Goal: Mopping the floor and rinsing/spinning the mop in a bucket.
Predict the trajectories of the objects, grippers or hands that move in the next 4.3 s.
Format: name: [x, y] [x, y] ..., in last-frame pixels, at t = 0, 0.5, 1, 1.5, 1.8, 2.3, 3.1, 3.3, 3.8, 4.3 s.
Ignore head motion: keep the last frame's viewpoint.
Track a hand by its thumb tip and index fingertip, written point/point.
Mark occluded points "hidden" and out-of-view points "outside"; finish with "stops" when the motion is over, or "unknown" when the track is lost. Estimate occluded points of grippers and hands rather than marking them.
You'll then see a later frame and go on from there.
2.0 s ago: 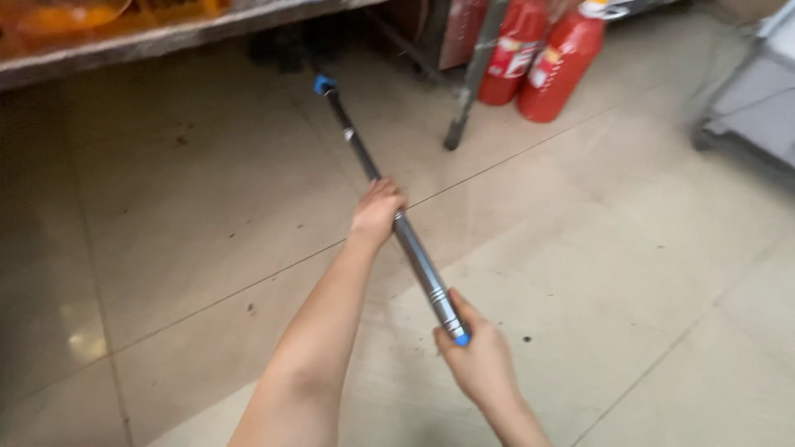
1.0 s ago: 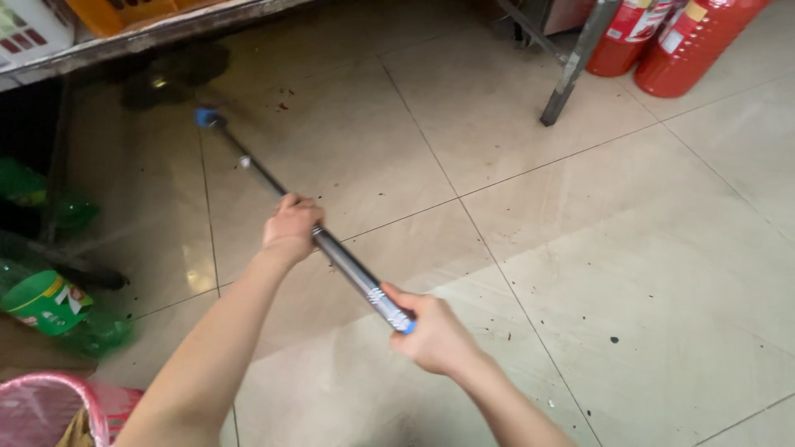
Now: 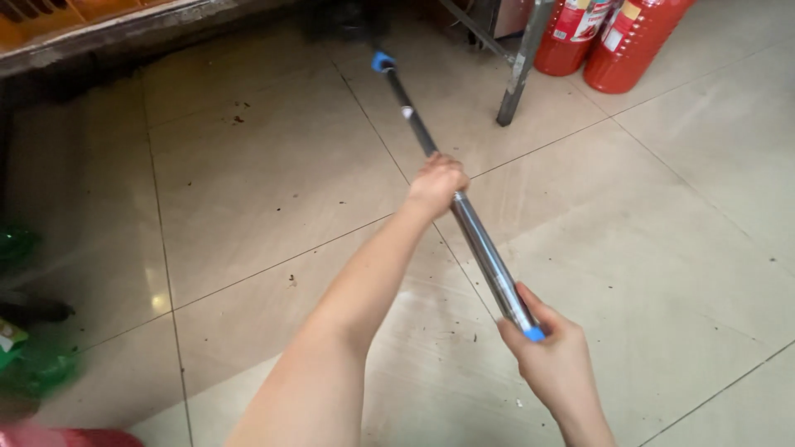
spin mop with steel and blue handle: [430, 151] [371, 174] [221, 210] [176, 259] [161, 268] [154, 202] [341, 150] [335, 172] [254, 217] [206, 210]
left hand: [453, 190]/[459, 194] [389, 213]/[394, 216] [245, 253]/[257, 247] [230, 293]/[236, 286] [215, 302]/[221, 297] [210, 234]/[222, 228] [369, 188]/[376, 194] [348, 215]/[356, 216] [267, 260]/[273, 261] [230, 249]/[243, 243]
right hand: [502, 322]/[519, 288] [418, 356]/[429, 307] [302, 378]/[299, 326] [336, 397]/[309, 344] [314, 399]/[308, 389] [307, 292]/[295, 279] [443, 310]/[432, 279] [389, 331]/[387, 309] [288, 385]/[301, 357] [296, 326]/[293, 313]

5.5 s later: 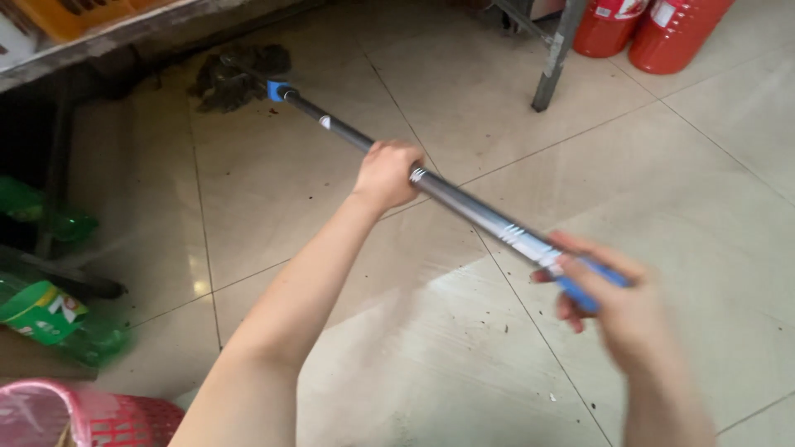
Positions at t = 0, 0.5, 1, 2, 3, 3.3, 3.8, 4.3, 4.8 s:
spin mop with steel and blue handle: [365, 144] [341, 196] [297, 216] [339, 166] [263, 194] [216, 155] [257, 132] [293, 120] [363, 107]
left hand: [420, 178]/[420, 169] [386, 234]/[388, 228] [332, 257]/[338, 254] [407, 202]/[412, 192] [330, 209]/[336, 198] [274, 177]/[285, 171] [306, 158]/[314, 155] [327, 159]/[337, 152] [387, 151]/[398, 144]
right hand: [576, 260]/[567, 235] [482, 333]/[479, 312] [394, 359]/[396, 326] [580, 266]/[565, 251] [474, 263]/[461, 232] [371, 220]/[373, 200] [403, 200]/[405, 185] [420, 194]/[422, 180] [476, 214]/[482, 199]

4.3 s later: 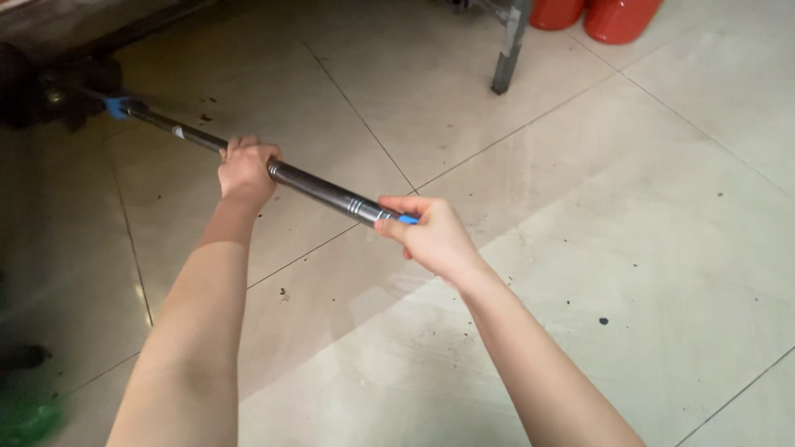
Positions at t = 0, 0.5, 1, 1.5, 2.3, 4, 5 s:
spin mop with steel and blue handle: [217, 145] [300, 123] [406, 162] [490, 175] [430, 158] [570, 164] [508, 129]
left hand: [271, 179]/[281, 169] [339, 164]/[350, 155] [453, 201]/[463, 203] [577, 224]/[596, 220] [416, 146]/[426, 145] [546, 164]/[549, 126] [479, 109]/[491, 104]
right hand: [379, 225]/[380, 204] [446, 246]/[451, 223] [608, 355]/[612, 328] outside [660, 392]/[670, 352] outside outside

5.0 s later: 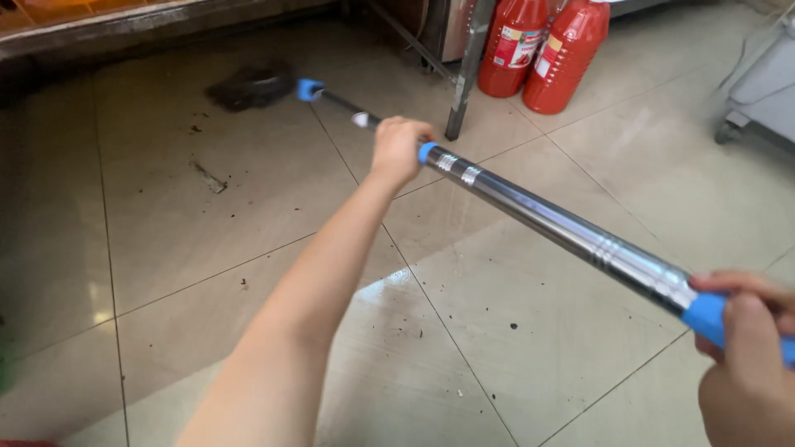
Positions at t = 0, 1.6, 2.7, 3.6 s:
spin mop with steel and blue handle: [429, 154] [485, 79] hidden hidden
left hand: [419, 143]/[428, 140] [449, 82]/[464, 72] outside unknown

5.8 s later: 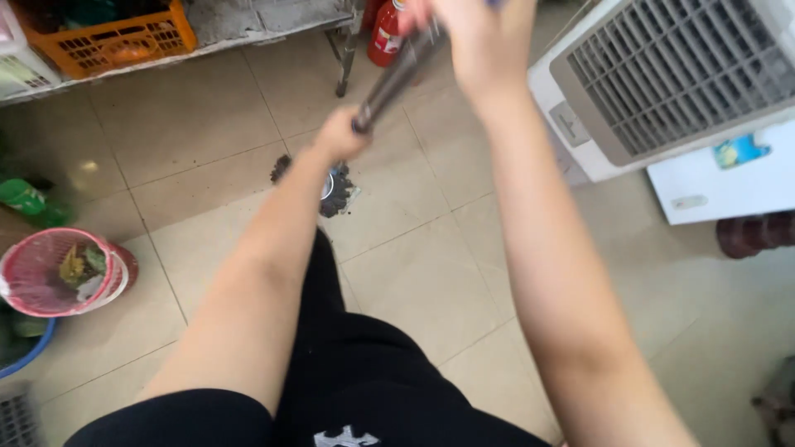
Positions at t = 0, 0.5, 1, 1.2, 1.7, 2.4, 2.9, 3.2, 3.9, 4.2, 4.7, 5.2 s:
spin mop with steel and blue handle: [363, 122] [316, 101] [196, 42] [130, 41] [139, 126] [147, 92] [52, 102] [43, 81] [86, 65] [80, 78] [28, 90] [38, 83]
green 7up plastic bottle: [22, 199] [22, 199] [22, 199] [22, 199] [22, 199] [22, 199] [22, 199] [22, 199] [22, 199] [22, 199] [24, 195] outside
left hand: [372, 136]/[371, 127] [353, 141]/[355, 138] [260, 97]/[263, 89] [209, 101]/[211, 92] [197, 169]/[197, 155] [194, 136]/[202, 134] [135, 150]/[133, 147] [131, 115]/[132, 107] [28, 227]/[20, 213] outside [30, 178]/[28, 169] outside
right hand: outside/[427, 14] [433, 64]/[416, 78] outside outside [243, 15]/[242, 61] [208, 66]/[199, 94] outside/[88, 45] outside [15, 92]/[23, 100] [56, 75]/[63, 89] [16, 64]/[29, 75] [24, 66]/[35, 73]

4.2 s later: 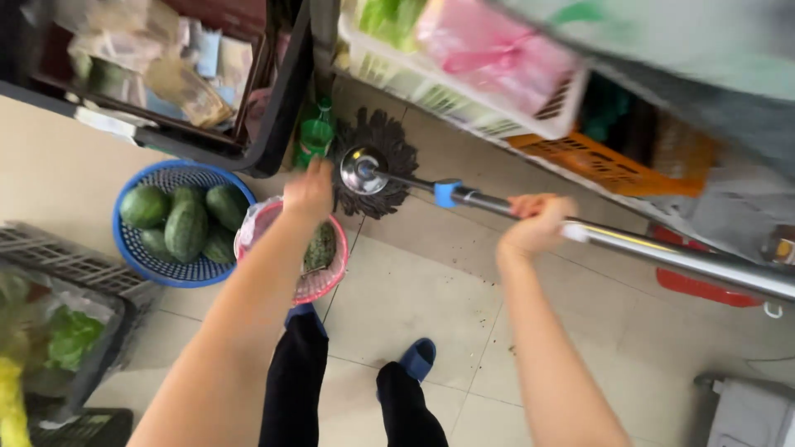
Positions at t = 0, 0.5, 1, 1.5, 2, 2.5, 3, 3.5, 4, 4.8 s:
spin mop with steel and blue handle: [584, 232] [519, 193] [542, 203] [532, 185] [529, 198] [622, 322] outside outside outside outside
green 7up plastic bottle: [316, 134] [308, 133] [321, 157] [295, 223] [272, 228] [285, 241] stops
left hand: [322, 185]/[326, 167] [331, 129]/[335, 115] [299, 201]/[305, 181] [261, 290]/[256, 283] [305, 263]/[264, 234] [560, 343]/[574, 269] [604, 400]/[631, 384] outside outside [663, 394]/[691, 393]
right hand: [556, 196]/[542, 210] [552, 175]/[546, 190] [552, 178]/[552, 192] [540, 160]/[538, 174] [556, 174]/[551, 193] [548, 306]/[579, 264] outside outside outside outside

